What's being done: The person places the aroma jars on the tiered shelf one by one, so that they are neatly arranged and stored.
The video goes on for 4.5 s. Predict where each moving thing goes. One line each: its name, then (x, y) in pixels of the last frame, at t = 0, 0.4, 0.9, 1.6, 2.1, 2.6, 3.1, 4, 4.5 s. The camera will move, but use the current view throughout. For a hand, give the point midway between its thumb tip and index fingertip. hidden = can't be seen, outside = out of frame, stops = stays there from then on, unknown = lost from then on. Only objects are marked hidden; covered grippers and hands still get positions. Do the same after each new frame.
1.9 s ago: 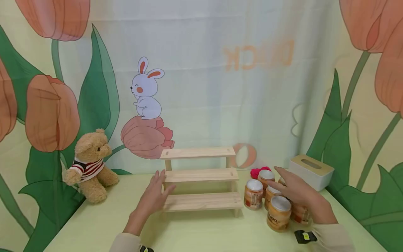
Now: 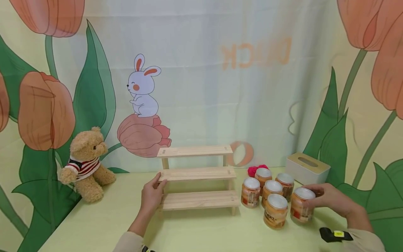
orange aroma jar with white lid: (302, 204) (310, 190) (279, 185) (227, 198) (206, 187) (193, 167) (188, 152) (179, 141) (177, 140)
right hand: (295, 188) (300, 174) (271, 171) (221, 185) (202, 175) (190, 158) (185, 143) (179, 135) (180, 134)

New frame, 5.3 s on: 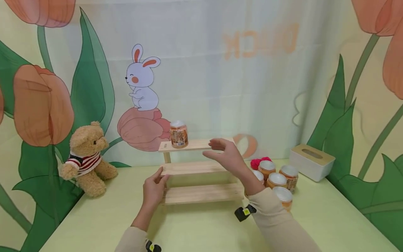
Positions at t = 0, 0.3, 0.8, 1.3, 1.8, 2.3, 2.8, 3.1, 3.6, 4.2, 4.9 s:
orange aroma jar with white lid: (288, 178) (288, 178) (288, 178) (288, 178) (288, 177) (288, 177) (290, 177) (294, 173) (297, 166) (290, 163) (258, 169)
right hand: (206, 145) (229, 151) (263, 158) (286, 164) (286, 165) (280, 167) (281, 166) (285, 162) (287, 154) (280, 153) (251, 158)

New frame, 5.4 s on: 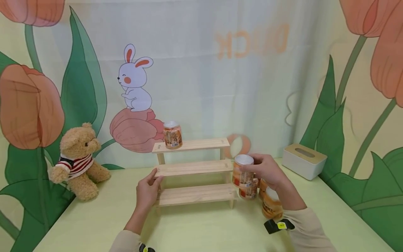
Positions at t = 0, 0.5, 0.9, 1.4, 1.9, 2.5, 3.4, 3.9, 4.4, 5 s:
orange aroma jar with white lid: (243, 171) (227, 175) (218, 176) (212, 162) (208, 150) (207, 137) (203, 134) stops
right hand: (237, 160) (222, 165) (213, 165) (209, 151) (205, 140) (204, 128) (200, 125) (203, 123) (207, 133) (233, 154)

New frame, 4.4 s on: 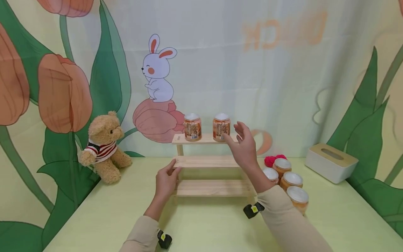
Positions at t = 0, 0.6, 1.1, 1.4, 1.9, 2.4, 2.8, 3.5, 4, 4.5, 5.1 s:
orange aroma jar with white lid: (292, 181) (292, 181) (292, 181) (292, 181) (291, 182) (302, 182) (303, 181) (314, 176) (318, 168) (272, 171) (237, 178)
right hand: (228, 128) (255, 151) (286, 155) (285, 168) (286, 172) (294, 171) (295, 173) (305, 164) (307, 154) (264, 157) (231, 166)

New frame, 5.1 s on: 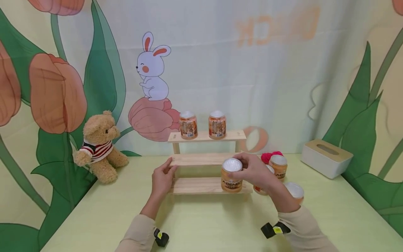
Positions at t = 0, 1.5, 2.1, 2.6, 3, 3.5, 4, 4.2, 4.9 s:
orange aroma jar with white lid: (232, 175) (191, 150) stops
right hand: (227, 164) (193, 142) (194, 141) (204, 154) (216, 154) (250, 157) (278, 174) (279, 185) (280, 187)

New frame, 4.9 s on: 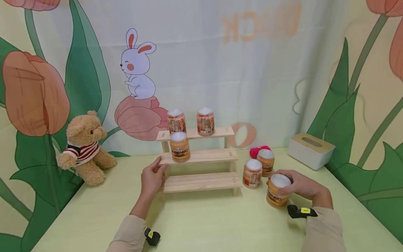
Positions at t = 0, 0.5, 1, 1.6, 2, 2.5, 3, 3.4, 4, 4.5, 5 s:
orange aroma jar with white lid: (278, 190) (275, 189) (272, 187) (251, 178) (238, 171) (222, 172) (213, 157) (213, 151) (210, 147) stops
right hand: (268, 181) (267, 177) (264, 175) (247, 168) (232, 162) (215, 162) (209, 147) (212, 142) (210, 139) (210, 137) (219, 140)

